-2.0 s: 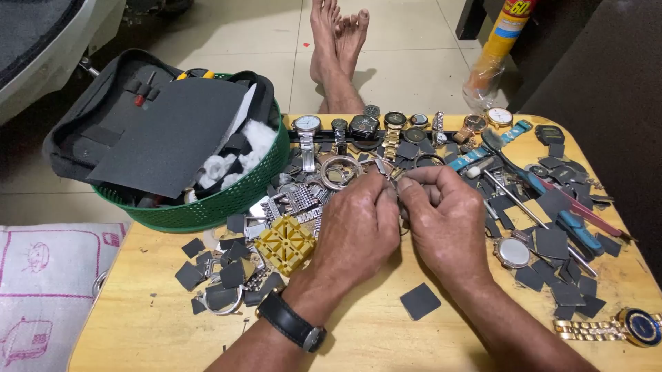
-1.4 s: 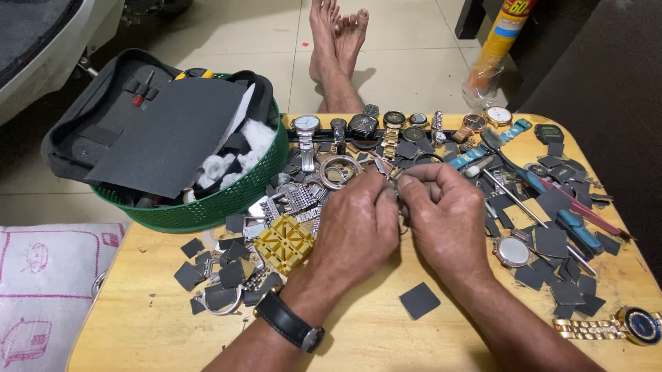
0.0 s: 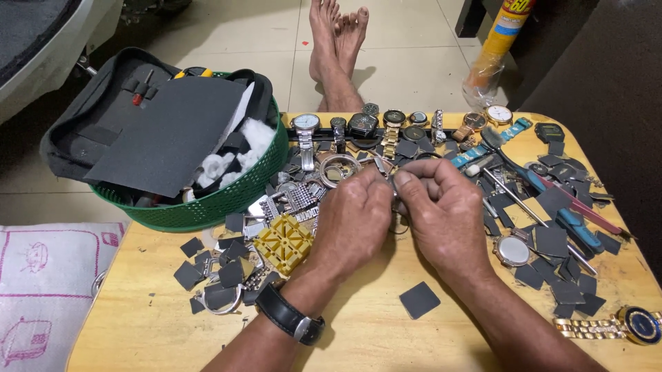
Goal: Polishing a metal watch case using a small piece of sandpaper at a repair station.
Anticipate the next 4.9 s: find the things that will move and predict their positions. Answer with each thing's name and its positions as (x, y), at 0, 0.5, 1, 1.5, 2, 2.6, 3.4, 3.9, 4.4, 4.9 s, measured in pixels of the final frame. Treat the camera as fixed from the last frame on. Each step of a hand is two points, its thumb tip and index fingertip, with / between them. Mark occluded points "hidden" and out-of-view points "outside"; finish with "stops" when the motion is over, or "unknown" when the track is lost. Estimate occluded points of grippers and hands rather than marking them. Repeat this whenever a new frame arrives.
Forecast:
left hand: (378, 189)/(391, 206) (377, 189)/(392, 205) (372, 186)/(389, 199) (374, 188)/(390, 203) (377, 188)/(393, 202) (375, 187)/(392, 202) (387, 189)/(400, 205) (386, 191)/(402, 199) stops

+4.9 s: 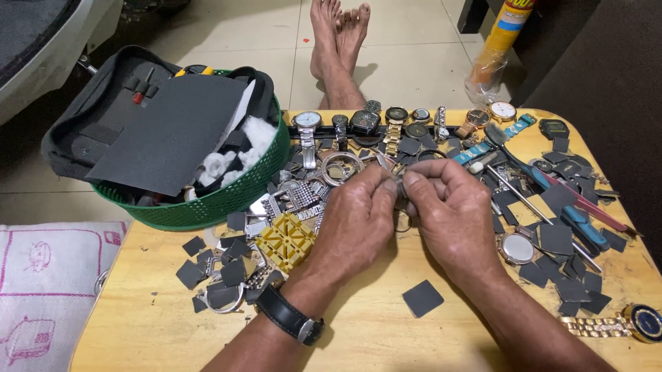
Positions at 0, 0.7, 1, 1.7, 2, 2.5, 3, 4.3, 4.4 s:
small folded dark sandpaper piece: (401, 185) (404, 180) (404, 182) (403, 177) (404, 174) (406, 176) (406, 173) (408, 172) (411, 170)
left hand: (383, 184)/(400, 194) (390, 188)/(404, 200) (389, 190)/(401, 200) (388, 187)/(402, 203) (386, 186)/(404, 203) (394, 186)/(412, 204) (390, 182)/(407, 201) (397, 182)/(409, 201) (402, 185)/(416, 201)
right hand: (413, 180)/(409, 172) (416, 175)/(413, 168) (413, 177)/(412, 171) (415, 172)/(411, 165) (414, 172)/(402, 178) (417, 169)/(406, 167) (413, 169)/(404, 177) (414, 165)/(407, 173) (420, 163)/(413, 170)

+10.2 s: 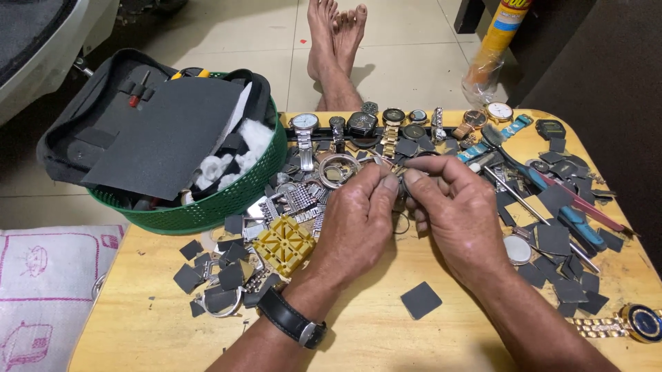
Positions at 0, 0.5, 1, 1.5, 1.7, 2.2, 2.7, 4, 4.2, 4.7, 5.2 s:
left hand: (385, 179)/(403, 194) (384, 180)/(399, 192) (387, 184)/(400, 197) (393, 187)/(403, 204) (387, 183)/(398, 200) (386, 184)/(400, 198) (384, 181)/(398, 194) (393, 177)/(398, 204) (388, 176)/(394, 202) (391, 190)/(395, 208) (393, 184)/(400, 203)
right hand: (413, 175)/(410, 164) (397, 185)/(402, 172) (417, 184)/(412, 173) (420, 182)/(415, 168) (418, 183)/(413, 170) (419, 182)/(412, 168) (426, 178)/(420, 163) (404, 188)/(391, 169) (410, 184)/(399, 170) (406, 182)/(404, 173) (422, 171)/(423, 164)

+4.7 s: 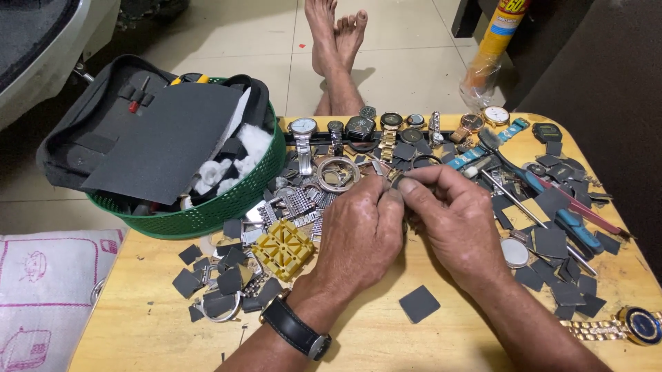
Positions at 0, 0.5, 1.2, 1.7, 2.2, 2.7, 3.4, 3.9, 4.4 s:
small folded dark sandpaper piece: (397, 182) (412, 180) (408, 185) (410, 180) (406, 182) (404, 181) (403, 189) stops
left hand: (390, 195)/(394, 213) (392, 190)/(399, 208) (393, 197)/(403, 202) (400, 201)/(410, 201) (396, 197)/(410, 200) (399, 199)/(413, 202) (395, 199)/(409, 201) (394, 199)/(410, 204) (398, 201)/(409, 210)
right hand: (405, 187)/(403, 178) (420, 176)/(422, 169) (416, 179)/(412, 178) (420, 178)/(424, 170) (415, 178)/(416, 170) (412, 177)/(408, 170) (406, 183)/(402, 165) (407, 183)/(406, 173) (411, 182)/(408, 171)

